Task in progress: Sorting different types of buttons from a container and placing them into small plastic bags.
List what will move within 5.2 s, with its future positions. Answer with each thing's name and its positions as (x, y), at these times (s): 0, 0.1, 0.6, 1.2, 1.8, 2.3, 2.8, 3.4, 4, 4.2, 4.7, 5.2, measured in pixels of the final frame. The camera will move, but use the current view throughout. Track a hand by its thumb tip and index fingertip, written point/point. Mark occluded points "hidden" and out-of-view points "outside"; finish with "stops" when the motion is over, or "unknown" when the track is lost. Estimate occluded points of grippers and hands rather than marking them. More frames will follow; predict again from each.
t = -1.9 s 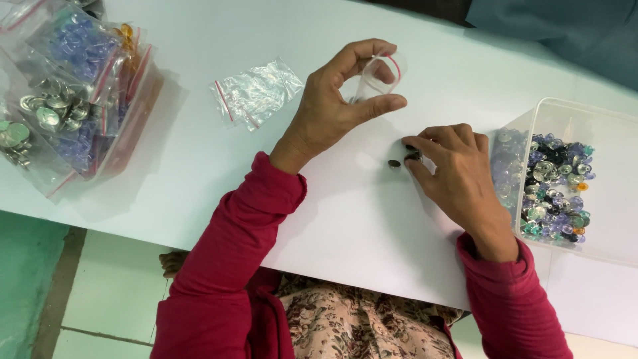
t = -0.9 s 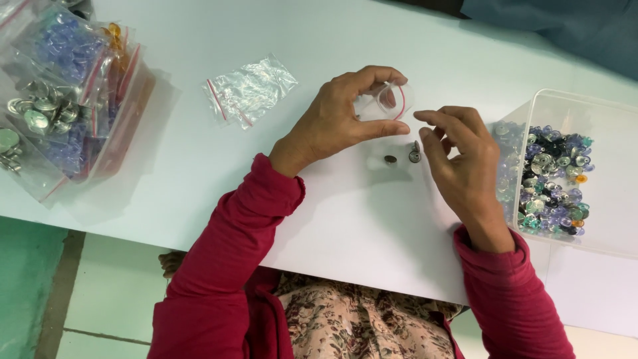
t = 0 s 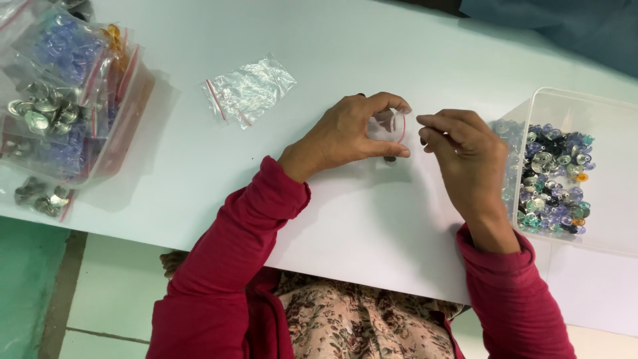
small clear zip bag with red seal: (387, 124) (389, 126) (387, 117) (391, 125) (356, 75) (346, 77) (365, 93) (341, 79) (413, 97) (408, 94) (417, 100) (411, 95)
dark metal button: (390, 159) (390, 159) (390, 159) (390, 159) (380, 139) (381, 117) (382, 89) hidden hidden hidden hidden hidden
left hand: (408, 155)/(408, 109) (410, 159)/(409, 113) (408, 153)/(407, 104) (409, 155)/(409, 110) (386, 105)/(373, 54) (374, 102)/(364, 57) (391, 121)/(379, 75) (378, 85)/(341, 64) (409, 142)/(405, 95) (401, 132)/(399, 90) (406, 123)/(395, 119) (394, 116)/(388, 115)
right hand: (427, 131)/(424, 119) (428, 129)/(428, 114) (407, 132)/(410, 113) (419, 129)/(421, 114) (381, 143)/(377, 129) (365, 101)/(367, 106) (394, 85)/(394, 70) (356, 122)/(374, 86) (421, 100)/(416, 97) (412, 101)/(407, 101) (422, 97)/(413, 124) (406, 110)/(402, 117)

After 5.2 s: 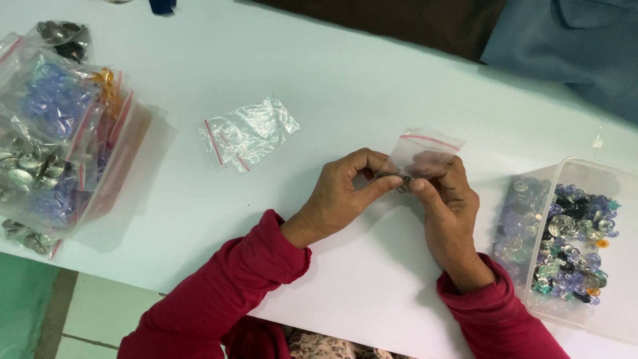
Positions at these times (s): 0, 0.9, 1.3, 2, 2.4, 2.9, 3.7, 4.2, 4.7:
small clear zip bag with red seal: (419, 160) (423, 161) (426, 177) (411, 164) (423, 167) (416, 164) (411, 178) (420, 175) (423, 179)
left hand: (399, 181)/(393, 178) (396, 194)/(392, 181) (402, 204)/(399, 190) (392, 176)/(395, 185) (396, 177)/(397, 172) (389, 171)/(392, 172) (395, 172)/(395, 182) (399, 185)/(398, 179) (403, 190)/(395, 186)
right hand: (412, 176)/(408, 179) (417, 188)/(410, 194) (434, 182)/(425, 185) (427, 183)/(419, 186) (414, 186)/(408, 185) (415, 186)/(411, 183) (406, 190)/(407, 192) (415, 184)/(412, 186) (418, 182)/(417, 180)

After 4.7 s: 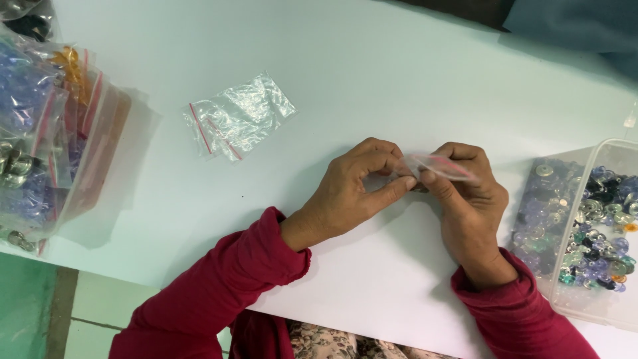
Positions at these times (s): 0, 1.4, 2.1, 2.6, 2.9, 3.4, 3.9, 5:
small clear zip bag with red seal: (434, 170) (424, 173) (421, 179) (423, 190) (419, 193) (418, 192) (412, 197) (369, 210)
left hand: (411, 183)/(402, 178) (409, 171)/(403, 170) (400, 167)/(398, 166) (401, 173)/(397, 171) (414, 190)/(403, 186) (410, 191)/(400, 187) (412, 196)/(407, 176) (403, 199)/(404, 195)
right hand: (427, 173)/(426, 170) (443, 166)/(435, 168) (405, 190)/(408, 187) (388, 198)/(391, 189) (399, 194)/(398, 184) (427, 178)/(422, 174) (427, 182)/(422, 176) (419, 187)/(417, 180)

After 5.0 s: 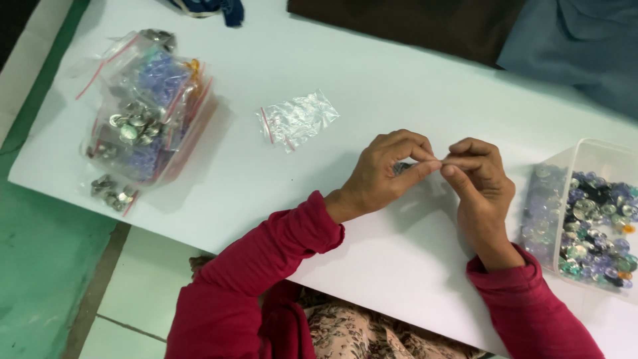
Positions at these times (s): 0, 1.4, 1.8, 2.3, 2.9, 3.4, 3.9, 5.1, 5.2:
small clear zip bag with red seal: (411, 166) (190, 154) (82, 75) (84, 77) (89, 77) (79, 83) (84, 88) hidden hidden
left hand: (435, 165)/(436, 162) (147, 177)/(141, 187) (109, 130)/(109, 145) (119, 124)/(91, 128) (118, 120)/(112, 109) (127, 132)/(116, 110) (128, 138)/(116, 111) (553, 200)/(546, 193) (553, 196)/(551, 187)
right hand: (446, 165)/(444, 162) (206, 122)/(195, 81) (116, 58)/(93, 44) (129, 63)/(113, 51) (154, 62)/(135, 74) (155, 72)/(132, 82) (196, 77)/(172, 79) (602, 244)/(614, 189) (600, 245)/(615, 194)

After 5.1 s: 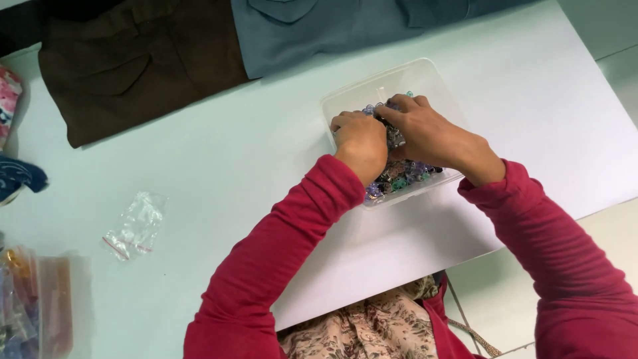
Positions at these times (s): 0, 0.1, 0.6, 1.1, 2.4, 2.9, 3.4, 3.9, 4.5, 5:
left hand: (363, 141)/(355, 139) (361, 137)/(356, 131) (377, 169)/(381, 147) (374, 156)/(372, 150) (391, 120)/(394, 119) (423, 137)/(437, 123) (397, 110)/(400, 110) (358, 133)/(373, 132) (369, 144)/(369, 142) (332, 154)/(330, 150)
right hand: (395, 158)/(378, 113) (397, 158)/(383, 114) (407, 163)/(397, 151) (402, 174)/(395, 145) (485, 63)/(423, 70) (482, 69)/(418, 71) (449, 87)/(427, 74) (402, 133)/(383, 128) (390, 148)/(386, 142) (338, 161)/(339, 148)

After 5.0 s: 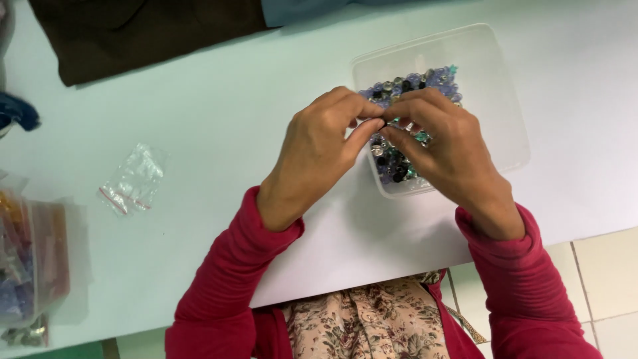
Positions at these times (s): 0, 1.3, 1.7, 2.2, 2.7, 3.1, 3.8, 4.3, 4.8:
round black button: (383, 122) (273, 160) stops
round black button: hidden hidden hidden hidden (305, 131) (275, 160) (274, 155) stops
left hand: (381, 122)/(378, 116) (407, 106)/(409, 110) (398, 107)/(402, 110) (409, 95)/(416, 90) (303, 144)/(301, 130) (267, 180)/(264, 167) (381, 149)/(388, 135) (388, 136)/(391, 147) (388, 119)/(398, 120)
right hand: (383, 131)/(387, 115) (430, 130)/(428, 125) (433, 140)/(428, 127) (434, 117)/(431, 109) (377, 158)/(366, 151) (285, 179)/(273, 178) (406, 153)/(401, 138) (401, 155)/(403, 146) (405, 143)/(412, 137)

